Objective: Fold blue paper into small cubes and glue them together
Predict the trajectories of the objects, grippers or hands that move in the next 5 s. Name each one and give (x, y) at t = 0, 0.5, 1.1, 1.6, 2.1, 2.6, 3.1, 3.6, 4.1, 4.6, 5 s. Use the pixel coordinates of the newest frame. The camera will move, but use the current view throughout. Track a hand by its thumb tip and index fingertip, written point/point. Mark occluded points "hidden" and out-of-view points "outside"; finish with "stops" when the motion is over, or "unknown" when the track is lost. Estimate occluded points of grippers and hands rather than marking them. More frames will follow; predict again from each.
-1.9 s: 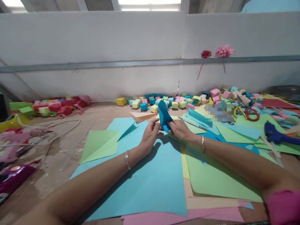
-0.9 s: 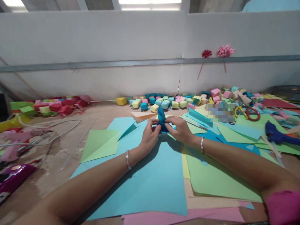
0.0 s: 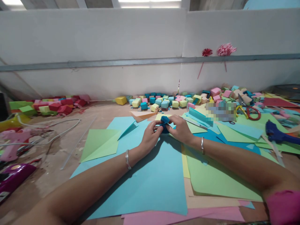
dark blue folded paper cube: (165, 124) (166, 128) (166, 128) (166, 130) (165, 129) (164, 129) (164, 133) stops
left hand: (164, 127)/(163, 124) (164, 126)/(164, 125) (162, 123)/(161, 125) (164, 124)/(161, 127) (163, 123)/(161, 126) (162, 123)/(161, 126) (164, 124)/(170, 125) (167, 129)/(173, 128) (165, 126)/(169, 127) (164, 126)/(168, 130) (166, 127)/(170, 128)
right hand: (168, 125)/(165, 124) (167, 125)/(164, 125) (167, 124)/(165, 125) (169, 125)/(170, 124) (172, 127)/(167, 126) (169, 125)/(167, 124) (169, 130)/(170, 131) (171, 130)/(170, 131) (169, 130)/(168, 131) (168, 130)/(168, 131) (170, 132)/(169, 133)

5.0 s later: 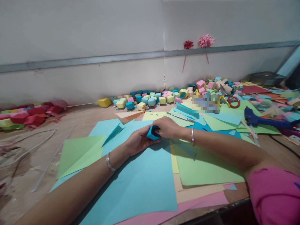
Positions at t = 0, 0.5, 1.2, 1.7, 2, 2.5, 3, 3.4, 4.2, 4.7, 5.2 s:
dark blue folded paper cube: (153, 133) (153, 132) (154, 134) (148, 127) (159, 111) (156, 117) (165, 116) stops
small light blue paper square: (113, 133) (113, 133) (113, 133) (113, 133) (113, 133) (113, 133) (113, 133) (120, 129) (137, 118) (140, 120) (148, 125)
left hand: (152, 126)/(157, 127) (152, 126)/(157, 125) (153, 128)/(157, 129) (144, 122)/(150, 123) (162, 143)/(167, 142) (155, 139)/(157, 140) (133, 126)/(136, 119) (118, 128)/(119, 131) (134, 117)/(129, 119) (138, 119)/(134, 120) (146, 122)/(141, 121)
right hand: (158, 130)/(157, 131) (155, 130)/(159, 129) (158, 129)/(158, 130) (151, 128)/(154, 130) (163, 110)/(161, 111) (156, 121)/(157, 124) (150, 160)/(155, 160) (148, 155)/(152, 156) (148, 156)/(150, 156) (147, 153)/(152, 154) (180, 112)/(179, 115)

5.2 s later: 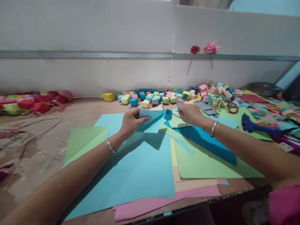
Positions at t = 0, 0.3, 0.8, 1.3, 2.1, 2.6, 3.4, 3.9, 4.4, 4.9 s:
small light blue paper square: (152, 121) (157, 131) (155, 133) (157, 137) (163, 142) (164, 147) (162, 146) (161, 147) stops
slim metal craft knife: (178, 116) (183, 118) (192, 117) (195, 138) (187, 141) (186, 142) (185, 147) (183, 149) (178, 152) (173, 154)
left hand: (150, 118)/(146, 116) (156, 128)/(152, 123) (155, 131)/(152, 124) (157, 135)/(157, 126) (161, 140)/(164, 145) (162, 158)/(170, 145) (167, 153)/(175, 144) (166, 154)/(176, 144) (166, 155)/(176, 144) (162, 157)/(175, 144)
right hand: (182, 112)/(181, 115) (187, 118)/(186, 118) (201, 120)/(197, 120) (200, 138)/(193, 137) (196, 142)/(185, 139) (196, 141)/(186, 142) (192, 145)/(181, 147) (193, 147)/(184, 151) (189, 153)/(180, 154) (186, 157)/(174, 157)

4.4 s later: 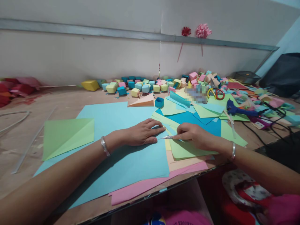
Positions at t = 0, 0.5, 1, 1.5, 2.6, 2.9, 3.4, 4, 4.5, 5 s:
small light blue paper square: (153, 136) (152, 135) (150, 136) (148, 138) (152, 134) (150, 130) (147, 128) (146, 120) (151, 109) (151, 117)
slim metal craft knife: (171, 137) (166, 140) (160, 143) (154, 145) (177, 104) stops
left hand: (159, 142)/(168, 131) (155, 143)/(167, 131) (150, 148)/(165, 132) (152, 143)/(165, 134) (154, 136)/(161, 130) (153, 123)/(148, 115) (147, 120)/(145, 115) (141, 109)/(137, 111) (131, 108)/(131, 99) (136, 111)/(141, 107)
right hand: (180, 138)/(172, 140) (177, 142)/(166, 143) (170, 145)/(163, 146) (164, 148)/(156, 148) (163, 119)/(159, 122) (159, 120)/(155, 122) (162, 110)/(157, 111) (159, 116)/(158, 115) (165, 107)/(166, 110) (159, 115)/(164, 108)

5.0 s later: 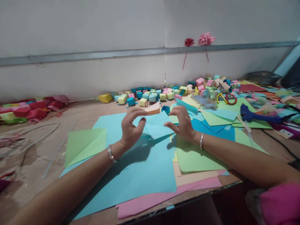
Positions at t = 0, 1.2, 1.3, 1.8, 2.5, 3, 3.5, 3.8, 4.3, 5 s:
small light blue paper square: (157, 127) (160, 126) (160, 125) (164, 125) (161, 122) (159, 123) (158, 127) (156, 121) (159, 116) (157, 121)
left hand: (143, 121)/(147, 117) (165, 139)/(160, 141) (165, 139)/(160, 142) (162, 131)/(157, 140) (152, 126)/(156, 126) (154, 125)/(154, 119) (154, 126)/(152, 115) (153, 125)/(151, 117) (150, 119)/(148, 119) (149, 113)/(153, 117)
right hand: (164, 124)/(169, 117) (163, 140)/(169, 131) (163, 141)/(168, 131) (168, 119)/(166, 121) (172, 112)/(172, 112) (166, 121)/(168, 110) (165, 125)/(162, 117) (167, 125)/(165, 126) (169, 121)/(169, 122) (163, 128)/(162, 125)

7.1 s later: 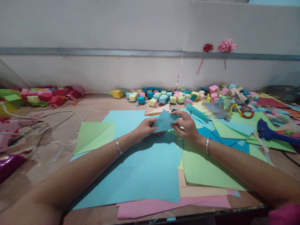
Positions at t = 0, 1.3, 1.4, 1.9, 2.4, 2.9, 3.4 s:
small light blue paper square: (164, 122) (170, 126) (170, 127) (171, 128) (173, 123) (174, 124) (176, 122)
left hand: (165, 130)/(166, 126) (167, 129)/(166, 133) (168, 130)/(166, 135) (167, 131)/(166, 137) (164, 126)/(163, 128) (164, 126)/(162, 130) (163, 123)/(163, 128)
right hand: (172, 125)/(173, 127) (173, 120)/(173, 119) (174, 119)/(174, 121) (174, 119)/(174, 122) (180, 114)/(180, 118) (181, 114)/(181, 117) (182, 113)/(182, 115)

